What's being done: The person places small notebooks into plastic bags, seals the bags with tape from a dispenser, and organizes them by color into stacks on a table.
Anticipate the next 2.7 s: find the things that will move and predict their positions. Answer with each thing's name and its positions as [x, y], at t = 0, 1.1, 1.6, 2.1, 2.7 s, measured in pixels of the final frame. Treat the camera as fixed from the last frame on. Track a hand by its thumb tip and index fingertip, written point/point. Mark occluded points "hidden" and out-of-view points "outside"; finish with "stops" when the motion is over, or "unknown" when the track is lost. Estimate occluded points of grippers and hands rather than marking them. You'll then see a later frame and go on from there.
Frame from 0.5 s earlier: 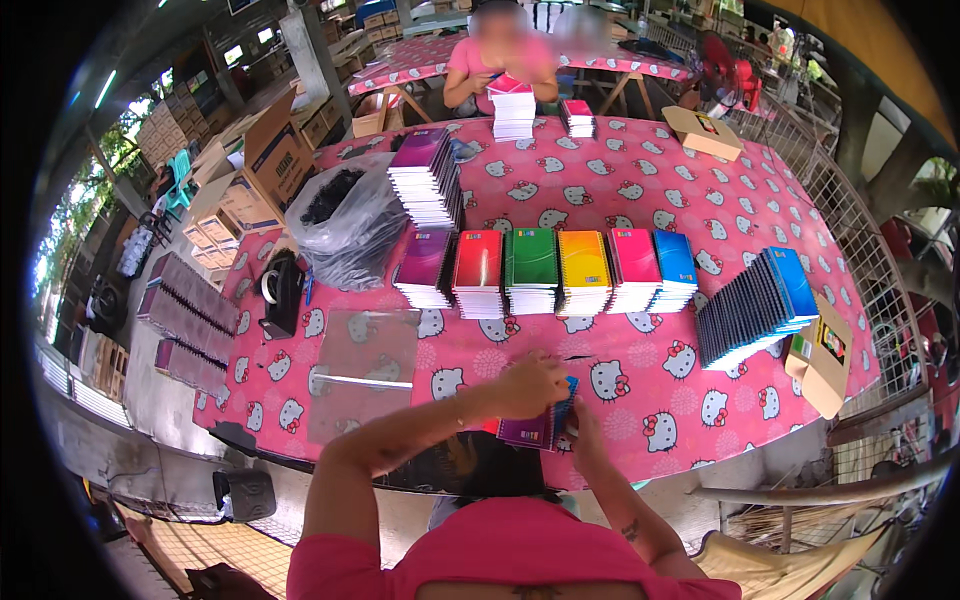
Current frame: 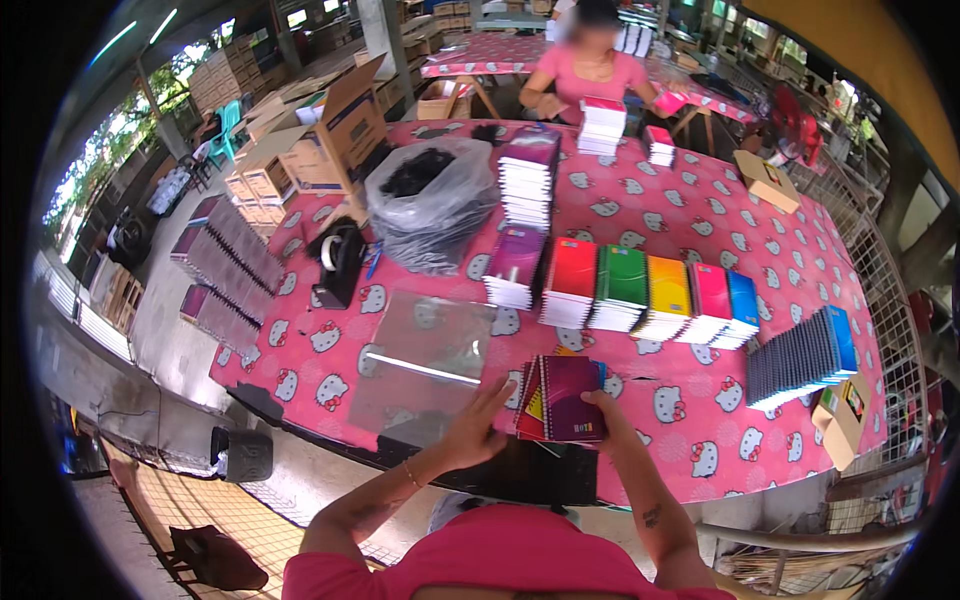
small stack of assorted-color spiral notebooks: [564, 399] [411, 385] [413, 391] [417, 380] [429, 358]
left hand: [512, 429]/[516, 395] [414, 414]/[401, 362] [404, 416]/[396, 357] [409, 376]/[393, 356] [416, 337]/[400, 354]
right hand: [579, 396]/[573, 391] [398, 411]/[441, 352] [407, 416]/[430, 374] [427, 391]/[448, 366] [447, 361]/[461, 379]

